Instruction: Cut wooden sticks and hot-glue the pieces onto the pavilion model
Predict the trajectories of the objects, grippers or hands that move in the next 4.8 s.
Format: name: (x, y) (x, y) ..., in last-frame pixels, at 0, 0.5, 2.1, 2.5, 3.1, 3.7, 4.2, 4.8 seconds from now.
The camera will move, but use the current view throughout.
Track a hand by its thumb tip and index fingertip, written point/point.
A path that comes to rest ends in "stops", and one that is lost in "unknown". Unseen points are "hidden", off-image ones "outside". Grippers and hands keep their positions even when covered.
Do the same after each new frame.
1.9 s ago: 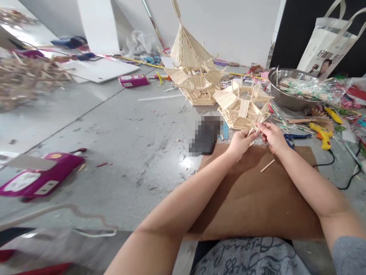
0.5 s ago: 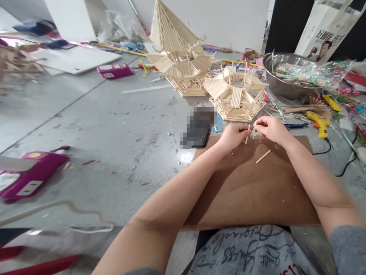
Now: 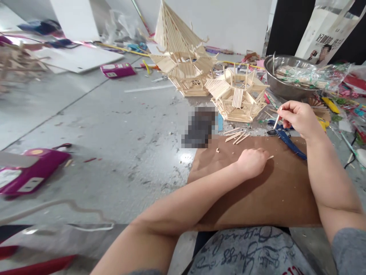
pair of wooden chopsticks: hidden hidden (278, 120) (276, 123) (272, 132) (269, 128) (311, 116) (347, 63)
short wooden stick: (269, 158) hidden (255, 147) (268, 156) (255, 141) (253, 142) (254, 145) (280, 191)
wooden stick offcut: (277, 121) (293, 112) hidden hidden hidden hidden hidden hidden
clear and green chopstick wrapper: hidden hidden (277, 121) (275, 124) (271, 132) (266, 132) (269, 135) (282, 203)
clear and green chopstick wrapper: hidden hidden hidden hidden (313, 155) (268, 172) (301, 190) (301, 190)
left hand: (266, 160)/(264, 161) (244, 149)/(246, 150) (254, 149)/(251, 150) (267, 155)/(263, 155) (258, 140)/(256, 146) (259, 142)/(259, 150) (259, 145)/(258, 151) (286, 202)/(291, 205)
right hand: (278, 112)/(279, 115) (297, 109)/(295, 107) (289, 102)/(288, 102) unknown

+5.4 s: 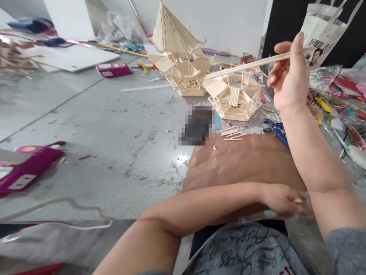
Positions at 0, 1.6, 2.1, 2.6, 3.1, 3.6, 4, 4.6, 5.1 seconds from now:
pair of wooden chopsticks: (253, 65) (257, 103) (255, 88) (252, 72) (253, 82) (253, 91) (254, 97) (262, 104) (259, 103)
short wooden stick: (298, 201) hidden hidden hidden hidden hidden hidden (245, 122) (246, 121)
left hand: (302, 213)/(308, 216) (265, 120)/(264, 129) unknown
right hand: (315, 21)/(276, 52) (313, 67)/(346, 45) unknown

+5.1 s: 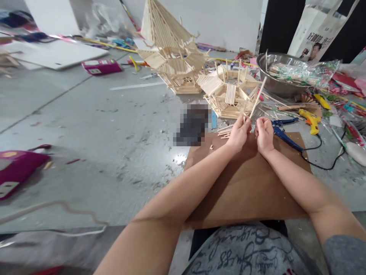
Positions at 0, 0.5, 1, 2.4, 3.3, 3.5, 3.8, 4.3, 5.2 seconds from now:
pair of wooden chopsticks: (257, 101) (261, 109) (261, 112) (260, 110) (259, 113) (259, 112) (259, 113) (262, 113) (262, 109)
short wooden stick: (244, 120) (250, 136) (251, 144) hidden hidden hidden hidden hidden (252, 133)
left hand: (251, 120)/(250, 125) (259, 133)/(260, 136) (261, 141)/(264, 134) (253, 139)/(253, 142) (250, 138)/(250, 143) (250, 138)/(251, 143) (250, 137)/(251, 143) (252, 138)/(250, 144) (251, 135)/(250, 142)
right hand: (258, 119)/(253, 122) (253, 124)/(252, 126) (253, 129)/(253, 131) (251, 132)/(252, 133) (249, 134)/(252, 136) (249, 135)/(252, 136) (249, 135)/(252, 136) (251, 134)/(252, 133) (255, 128)/(257, 127)

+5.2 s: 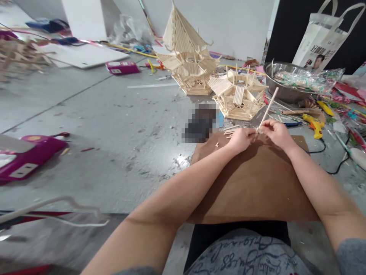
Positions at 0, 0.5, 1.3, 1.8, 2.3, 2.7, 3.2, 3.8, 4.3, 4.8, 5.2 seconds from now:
blue cutting pliers: (290, 126) (282, 130) (281, 107) (283, 112) (271, 109) (261, 119) (256, 122) (256, 122) (258, 124) (260, 130) (258, 130)
pair of wooden chopsticks: (268, 110) (257, 105) (261, 109) (261, 111) (249, 95) (251, 95) (259, 100) (260, 102) (262, 103) (259, 115) (258, 117)
short wooden stick: (257, 133) (253, 131) (257, 134) (256, 135) (244, 121) hidden hidden hidden hidden hidden hidden
left hand: (256, 135)/(254, 142) (255, 130)/(252, 138) (262, 134)/(259, 141) (262, 136)/(257, 145) (244, 124)/(244, 131) (243, 123)/(242, 131) (243, 124)/(244, 127) (244, 125)/(244, 128) (246, 126)/(244, 130) (246, 133)/(247, 138) (247, 135)/(246, 139)
right hand: (261, 128)/(262, 128) (286, 139)/(292, 139) (288, 122)/(286, 122) (278, 136)/(267, 124) (275, 123)/(273, 113) (269, 130)/(266, 117) (265, 133)/(264, 119) (266, 133)/(265, 121) (265, 134)/(266, 128) (258, 135)/(268, 139) (260, 128)/(268, 138)

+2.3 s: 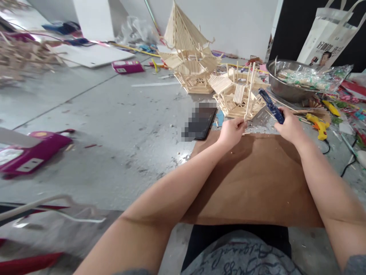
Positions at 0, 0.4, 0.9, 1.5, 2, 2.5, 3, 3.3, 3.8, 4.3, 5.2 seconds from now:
blue cutting pliers: (273, 108) (262, 118) (256, 122) (257, 122) (259, 123) (261, 130) (258, 130) (257, 129) (259, 129) (268, 128) (271, 129)
pair of wooden chopsticks: (250, 93) (253, 94) (260, 99) (262, 101) (264, 102) (261, 115) (260, 117) (259, 116) (262, 117) hidden hidden
short wooden stick: (245, 121) hidden hidden hidden hidden hidden hidden hidden hidden (247, 128) (250, 131)
left hand: (245, 124)/(245, 131) (244, 123)/(242, 131) (244, 124)/(245, 126) (245, 124)/(245, 128) (247, 126)/(245, 129) (247, 132)/(248, 138) (248, 135)/(247, 139) (248, 134)/(246, 138) (248, 134)/(246, 140) (250, 127)/(249, 134) (253, 130)/(252, 136)
right hand: (278, 123)/(276, 112) (270, 130)/(268, 116) (267, 133)/(266, 118) (268, 132)/(267, 121) (267, 134)/(267, 128) (259, 135)/(269, 139) (261, 128)/(270, 138) (261, 128)/(269, 138) (262, 127)/(270, 137) (267, 129)/(277, 129) (264, 113)/(266, 115)

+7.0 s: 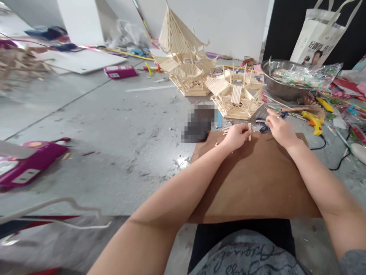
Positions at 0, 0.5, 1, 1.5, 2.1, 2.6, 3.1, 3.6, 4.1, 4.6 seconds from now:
pair of wooden chopsticks: hidden (265, 122) (259, 121) (256, 124) stops
short cut stick pieces: (250, 131) (252, 132) (252, 133) (253, 135) (252, 135) (238, 131) hidden hidden hidden hidden
left hand: (251, 131)/(249, 137) (252, 133)/(250, 139) (253, 135)/(252, 139) (255, 135)/(252, 140) (253, 137)/(252, 141) (237, 128)/(238, 126) (255, 138)/(255, 140) (254, 137)/(252, 142) (256, 137)/(255, 142) (257, 136)/(256, 142)
right hand: (267, 122)/(266, 121) (261, 132)/(253, 125) (259, 134)/(245, 124) (254, 129)/(252, 124) (253, 133)/(255, 135) (255, 131)/(257, 132) (254, 133)/(256, 134) (254, 134)/(256, 135) (255, 133)/(256, 135) (257, 129)/(258, 130)

